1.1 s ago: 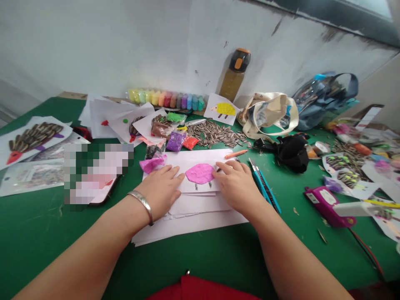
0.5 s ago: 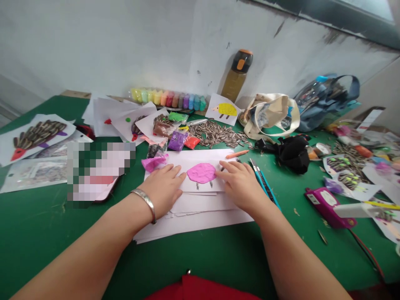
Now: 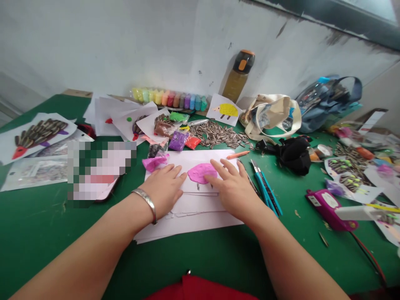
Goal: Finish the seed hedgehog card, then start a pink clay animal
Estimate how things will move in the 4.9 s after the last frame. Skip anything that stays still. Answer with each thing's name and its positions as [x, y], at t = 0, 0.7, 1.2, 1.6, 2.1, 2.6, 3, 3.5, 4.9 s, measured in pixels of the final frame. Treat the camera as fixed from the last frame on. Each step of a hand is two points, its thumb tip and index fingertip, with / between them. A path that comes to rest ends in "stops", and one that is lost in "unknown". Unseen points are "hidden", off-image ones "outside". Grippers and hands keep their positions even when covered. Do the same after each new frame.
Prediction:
right hand: [225, 187]/[206, 177] [219, 193]/[200, 184] [215, 191]/[196, 181] [212, 188]/[192, 179] [209, 188]/[191, 179] [218, 189]/[199, 178] [220, 186]/[205, 178] [220, 185]/[205, 176] [225, 183]/[207, 169]

